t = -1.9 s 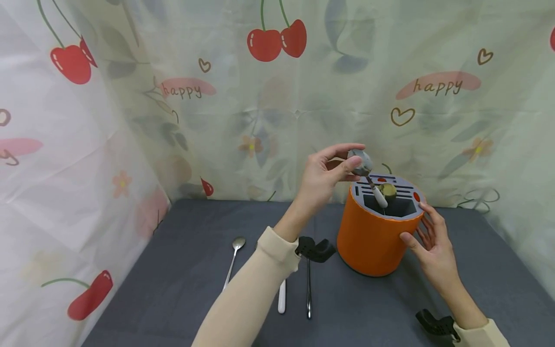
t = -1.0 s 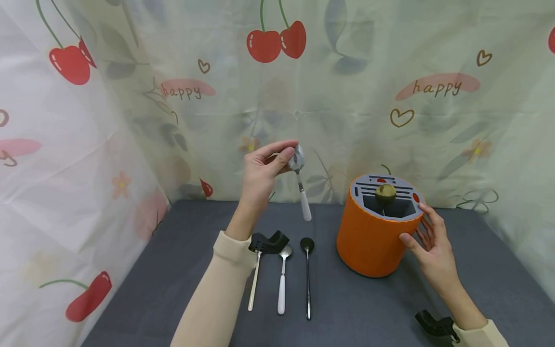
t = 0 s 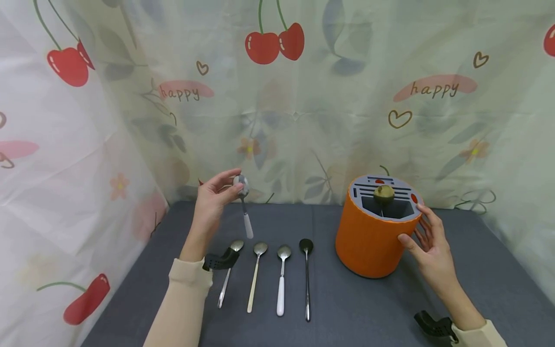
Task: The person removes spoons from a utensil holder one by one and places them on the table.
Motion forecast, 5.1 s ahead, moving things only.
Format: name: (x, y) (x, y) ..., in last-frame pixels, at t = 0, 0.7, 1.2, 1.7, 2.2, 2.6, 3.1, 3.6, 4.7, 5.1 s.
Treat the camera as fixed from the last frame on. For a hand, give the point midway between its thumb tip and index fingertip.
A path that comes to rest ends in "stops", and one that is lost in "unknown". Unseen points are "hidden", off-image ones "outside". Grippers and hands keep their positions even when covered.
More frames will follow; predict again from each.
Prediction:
silver spoon with white handle: (245, 208) (227, 228) (211, 255) (208, 269) (209, 268) (208, 271) (208, 271) (212, 268) stops
left hand: (244, 178) (216, 196) (216, 214) (220, 230) (219, 236) (217, 238) (218, 238) (214, 221) (254, 196) (269, 198)

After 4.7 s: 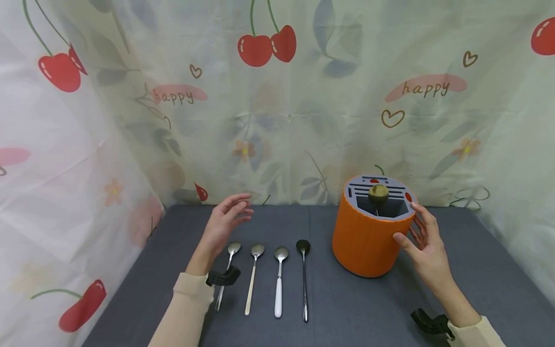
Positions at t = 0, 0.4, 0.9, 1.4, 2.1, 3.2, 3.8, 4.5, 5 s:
left hand: (249, 198) (265, 200) (285, 196) (302, 193) (320, 182) (364, 180) (383, 191) (383, 192) (369, 173)

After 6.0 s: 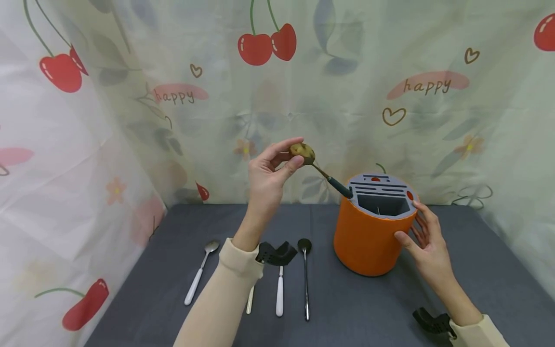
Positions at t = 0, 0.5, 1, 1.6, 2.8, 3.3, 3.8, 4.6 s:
gold spoon with dark green handle: (323, 173) (262, 183) (235, 198) (203, 201) (185, 251) (184, 259) stops
left hand: (301, 151) (259, 151) (233, 164) (198, 173) (199, 221) (200, 229) (200, 233) (199, 235)

